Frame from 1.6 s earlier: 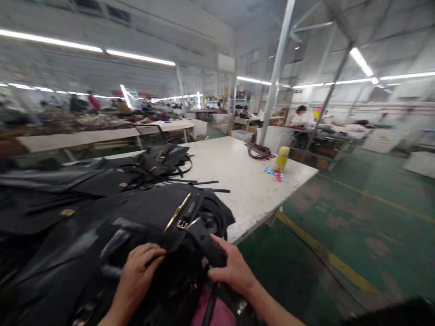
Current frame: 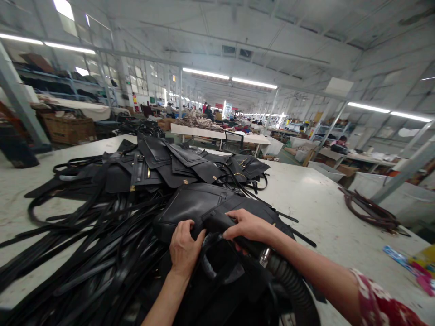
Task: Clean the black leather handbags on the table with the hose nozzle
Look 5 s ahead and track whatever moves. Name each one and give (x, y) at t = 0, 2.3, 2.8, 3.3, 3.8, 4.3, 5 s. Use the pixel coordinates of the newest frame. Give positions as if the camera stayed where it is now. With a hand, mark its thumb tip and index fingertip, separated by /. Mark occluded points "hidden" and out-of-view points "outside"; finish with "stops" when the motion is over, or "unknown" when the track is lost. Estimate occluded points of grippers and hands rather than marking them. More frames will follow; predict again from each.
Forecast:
black hose nozzle: (228, 226) (276, 215) (299, 220) (338, 253) (317, 292) (272, 261) (279, 289)
black leather handbag: (217, 254) hidden (241, 252) (236, 236) (231, 220) (227, 221) (234, 227)
right hand: (226, 235)/(221, 228) (273, 220)/(269, 212) (296, 222)/(292, 213) (340, 265)/(329, 244) outside/(318, 285) (279, 304)/(268, 249) outside/(277, 279)

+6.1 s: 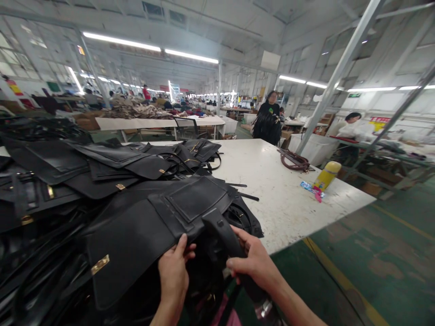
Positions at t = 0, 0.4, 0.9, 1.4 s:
black hose nozzle: (224, 235) (236, 222) (249, 215) (221, 211)
black leather handbag: (160, 222) (147, 228) (146, 226) (139, 239)
left hand: (185, 236)/(184, 237) (166, 256)/(167, 259) (169, 256)/(166, 252) (173, 258)/(175, 269)
right hand: (229, 264)/(225, 226) (234, 229)/(233, 221) (250, 228)/(245, 213) (221, 213)/(222, 210)

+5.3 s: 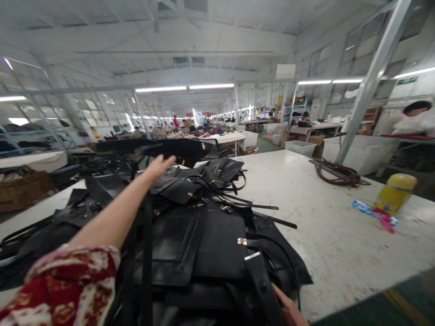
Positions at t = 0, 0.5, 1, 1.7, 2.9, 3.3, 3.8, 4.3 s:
black hose nozzle: hidden hidden (305, 310) outside outside outside outside outside
black leather handbag: (170, 152) (194, 188) stops
black leather handbag: (194, 244) (193, 247) (206, 276) (191, 287) (185, 294) (178, 302) (174, 315) (188, 304)
left hand: (178, 154)/(171, 157) (174, 286)/(185, 260) (213, 310)/(227, 299) outside outside outside outside outside

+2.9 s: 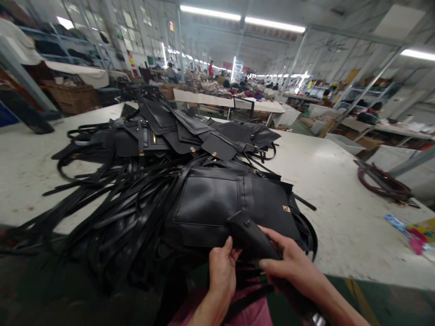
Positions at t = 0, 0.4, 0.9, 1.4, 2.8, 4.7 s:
black hose nozzle: (253, 236) (239, 230) (185, 251) (194, 240) (302, 231) (252, 199)
black leather handbag: (224, 206) (221, 208) (220, 213) (229, 212) (233, 224) (219, 223)
left hand: (236, 236)/(236, 241) (173, 233)/(168, 230) (184, 242)/(176, 231) (189, 241)/(182, 230) (261, 225)/(258, 194) (192, 182)/(191, 183)
right hand: (262, 263)/(253, 224) (244, 265)/(240, 220) (200, 298)/(188, 238) (204, 283)/(195, 228) (305, 245)/(296, 220) (250, 218)/(254, 191)

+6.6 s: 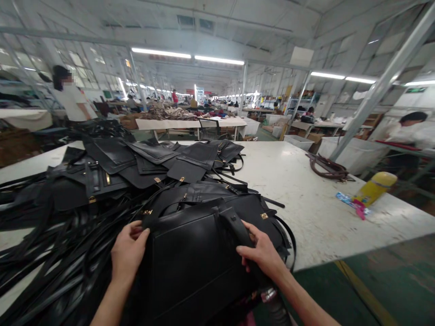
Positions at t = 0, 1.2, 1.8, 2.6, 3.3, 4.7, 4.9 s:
black hose nozzle: (238, 231) (238, 212) (236, 203) (234, 211) (237, 213) (243, 250) (233, 243)
black leather handbag: (197, 263) (204, 249) (205, 248) (206, 234) (204, 239) (186, 230) (182, 234)
left hand: (150, 226)/(145, 221) (220, 201)/(222, 198) (219, 200)/(220, 200) (215, 201)/(218, 201) (221, 203)/(222, 204) (218, 248)/(222, 250) (218, 247)/(221, 252)
right hand: (239, 249)/(238, 221) (236, 218)/(235, 202) (232, 210)/(233, 196) (233, 225)/(236, 201) (236, 231)/(240, 205) (252, 285)/(242, 243) (240, 273)/(231, 236)

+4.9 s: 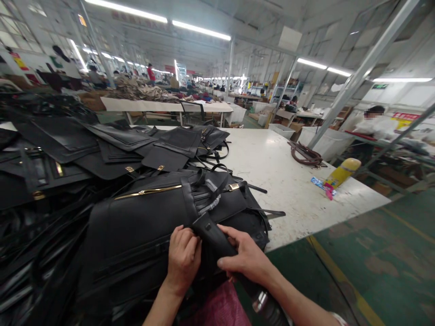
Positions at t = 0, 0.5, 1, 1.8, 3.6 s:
black hose nozzle: (214, 236) (196, 215) (175, 192) (107, 291) (205, 236)
black leather handbag: (156, 231) (152, 234) (148, 241) (166, 238) (192, 250)
left hand: (199, 240)/(202, 245) (198, 244)/(202, 237) (176, 281)/(185, 269) (80, 307)/(89, 314) (151, 236)/(150, 236)
right hand: (221, 266)/(212, 228) (197, 237)/(193, 218) (166, 208)/(174, 182) outside/(116, 273) (209, 268)/(210, 229)

